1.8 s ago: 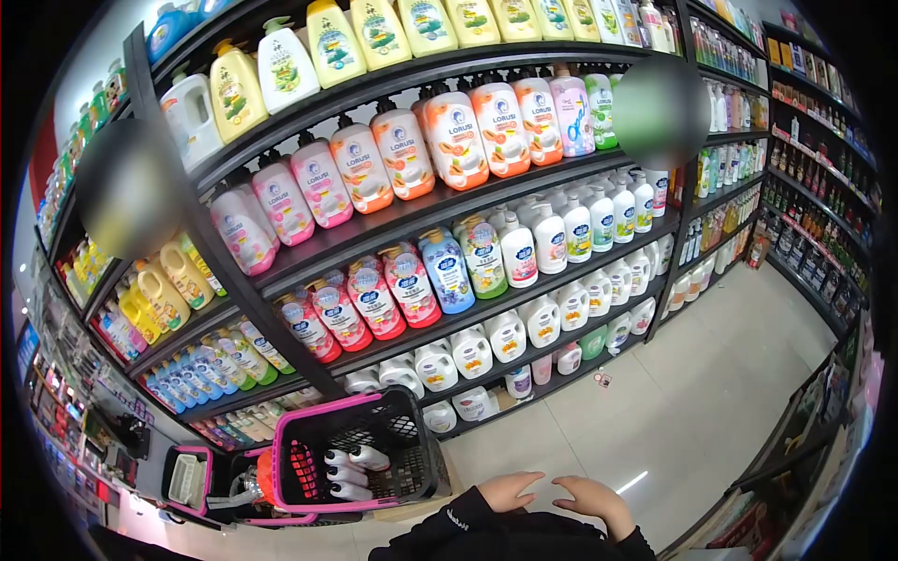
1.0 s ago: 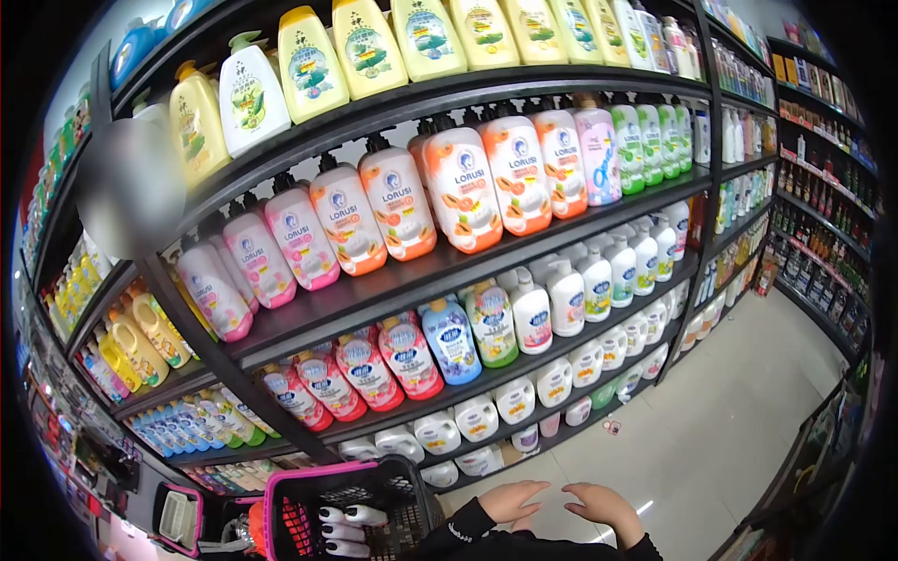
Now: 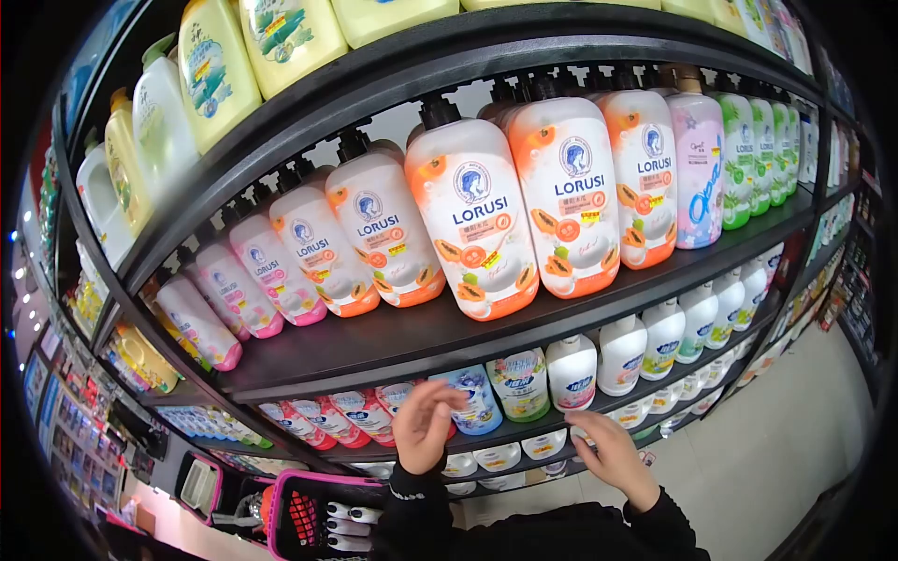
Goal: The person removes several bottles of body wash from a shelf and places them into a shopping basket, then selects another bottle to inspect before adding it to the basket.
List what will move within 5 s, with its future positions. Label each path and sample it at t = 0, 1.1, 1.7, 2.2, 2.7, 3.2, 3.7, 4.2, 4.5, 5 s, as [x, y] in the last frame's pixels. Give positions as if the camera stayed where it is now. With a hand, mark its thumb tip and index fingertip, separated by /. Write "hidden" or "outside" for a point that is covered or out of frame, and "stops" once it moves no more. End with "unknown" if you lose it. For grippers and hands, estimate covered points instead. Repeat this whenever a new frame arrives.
white and orange LORUSI pump bottle: [473, 215] [467, 214] [439, 225] [423, 234] [411, 242] [371, 326] [323, 409] [348, 504] outside outside
left hand: [444, 407]/[442, 381] [492, 260]/[464, 236] [459, 273]/[438, 241] [444, 279]/[428, 248] [435, 282]/[416, 250] [403, 371]/[383, 332] [368, 477]/[340, 420] outside/[338, 497] outside/[357, 560] outside
right hand: [576, 442]/[573, 419] [533, 345]/[516, 302] [518, 323]/[512, 262] [467, 282]/[473, 231] [459, 281]/[455, 236] [422, 365]/[419, 313] [378, 472]/[374, 395] outside/[399, 498] outside outside

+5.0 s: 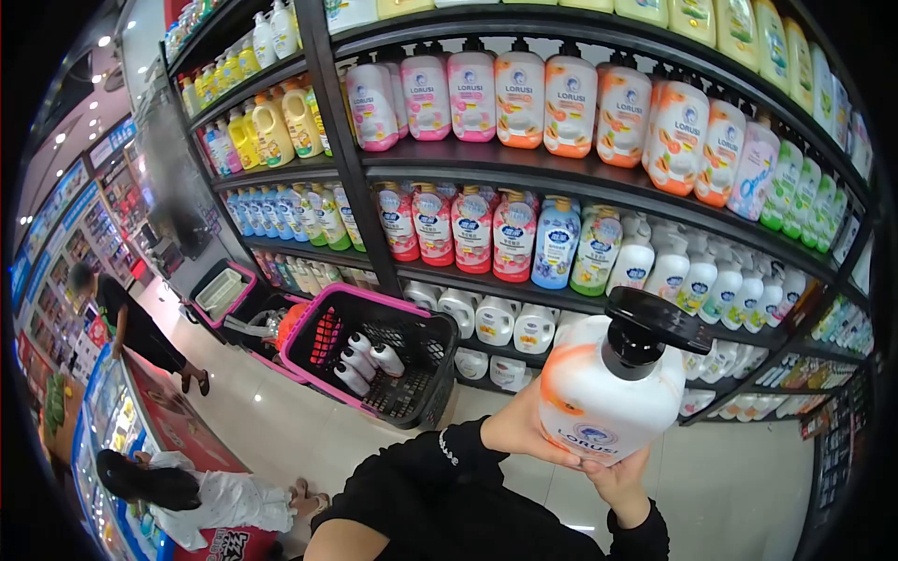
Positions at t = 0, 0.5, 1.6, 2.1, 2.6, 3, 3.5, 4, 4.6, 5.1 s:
white and orange LORUSI pump bottle: [613, 388] [519, 411] [317, 366] [326, 352] [370, 345] [367, 352] [378, 371] stops
left hand: [576, 463]/[595, 387] [493, 488]/[496, 409] [290, 403]/[293, 360] [318, 396]/[312, 354] [367, 371]/[362, 345] [367, 366]/[367, 348] [370, 375]/[375, 383] [363, 366]/[377, 368] [365, 371]/[375, 369] [364, 372]/[378, 376]
right hand: [583, 464]/[622, 396] [505, 488]/[533, 418] [302, 407]/[325, 366] [305, 360]/[304, 312] [355, 325]/[351, 305] [357, 338]/[356, 319] [364, 364]/[370, 344] [368, 377]/[376, 360] stops

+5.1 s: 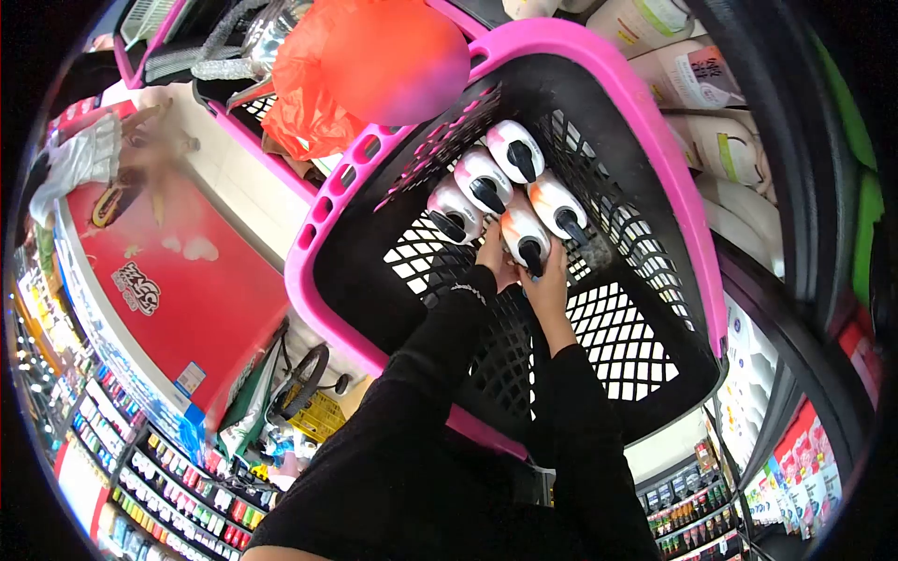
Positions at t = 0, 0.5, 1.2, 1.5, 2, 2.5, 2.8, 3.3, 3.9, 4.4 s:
left hand: [499, 222]/[521, 229] [528, 339]/[525, 309] [498, 475]/[511, 454] [506, 520]/[529, 504] [507, 542]/[527, 531] [557, 548]/[573, 535] [612, 542]/[629, 529] [661, 532]/[680, 516] [721, 552]/[737, 543] unknown
right hand: [523, 267]/[551, 237] [529, 349]/[534, 342] [524, 479]/[531, 460] [527, 526]/[539, 511] [520, 560]/[533, 550] outside outside outside/[674, 560] [714, 556]/[725, 550] unknown

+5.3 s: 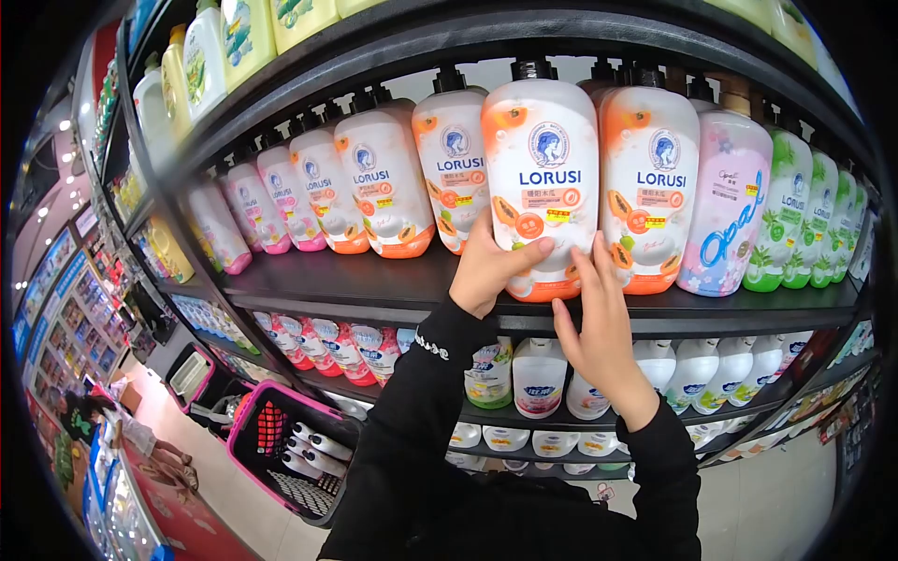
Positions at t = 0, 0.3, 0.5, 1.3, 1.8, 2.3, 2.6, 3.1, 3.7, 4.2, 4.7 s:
white and orange LORUSI pump bottle: [542, 188] [538, 187] [536, 188] [509, 199] [444, 260] [252, 336] [197, 368] [194, 423] [161, 496] [141, 481] [162, 431]
left hand: [551, 243]/[534, 204] [548, 243]/[528, 203] [545, 244]/[524, 203] [509, 252]/[509, 212] [456, 336]/[464, 274] [275, 413]/[282, 351] [215, 444]/[224, 382] [228, 496]/[228, 448] [206, 551]/[221, 535] [181, 541]/[182, 517] [176, 486]/[181, 454]
right hand: [563, 305]/[583, 249] [565, 300]/[587, 243] [566, 286]/[596, 228] [540, 255]/[576, 191] [489, 334]/[531, 247] [284, 413]/[314, 336] [219, 445]/[245, 380] [219, 497]/[215, 441] [190, 550]/[163, 519] [167, 533]/[155, 492] [138, 467]/[135, 413]

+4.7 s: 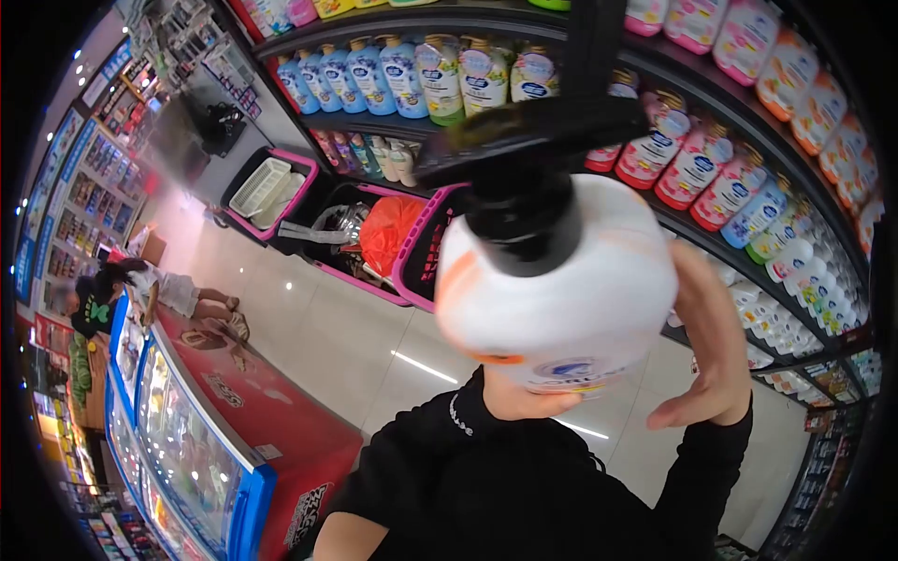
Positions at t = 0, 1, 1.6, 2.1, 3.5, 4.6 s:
white and orange LORUSI pump bottle: [554, 280] [517, 280] [520, 297] [512, 311] [502, 330] [491, 311]
left hand: [569, 406]/[566, 322] [506, 301]/[507, 267] [502, 286]/[516, 298] [510, 304]/[499, 309] [496, 316]/[491, 317] [519, 325]/[520, 322]
right hand: [631, 430]/[646, 244] [521, 282]/[514, 238] [523, 306]/[522, 275] [516, 322]/[519, 294] [509, 310]/[507, 316] [525, 334]/[527, 332]

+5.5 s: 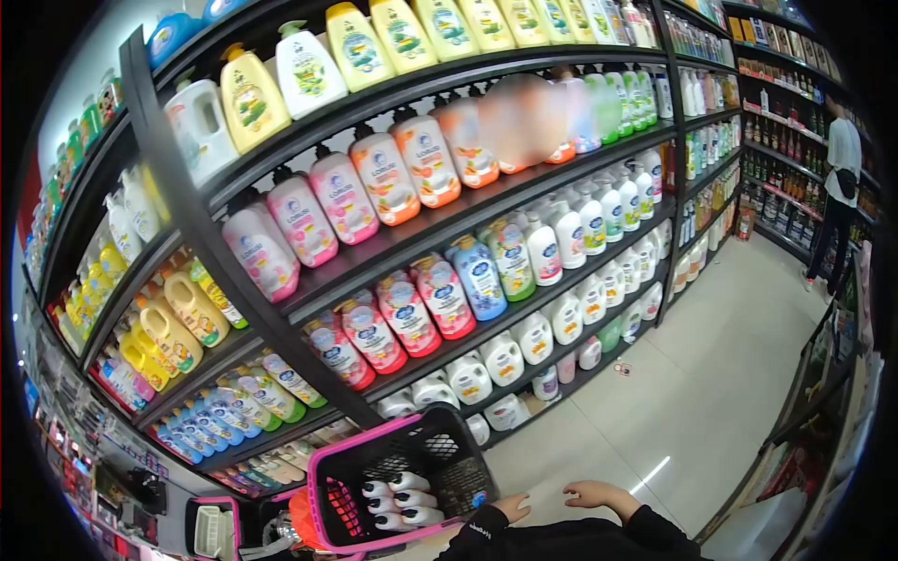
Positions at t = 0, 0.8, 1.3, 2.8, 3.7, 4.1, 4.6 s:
left hand: [531, 509]/[527, 497] [601, 453]/[605, 443] [576, 373]/[575, 364] [559, 140]/[529, 126] [561, 139]/[544, 132] [557, 139]/[540, 133] [552, 140]/[536, 135]
right hand: [563, 506]/[563, 494] [627, 444]/[629, 435] [593, 340]/[588, 333] [580, 166]/[575, 140] [576, 167]/[574, 138] [569, 149]/[569, 126] [556, 136]/[548, 129]

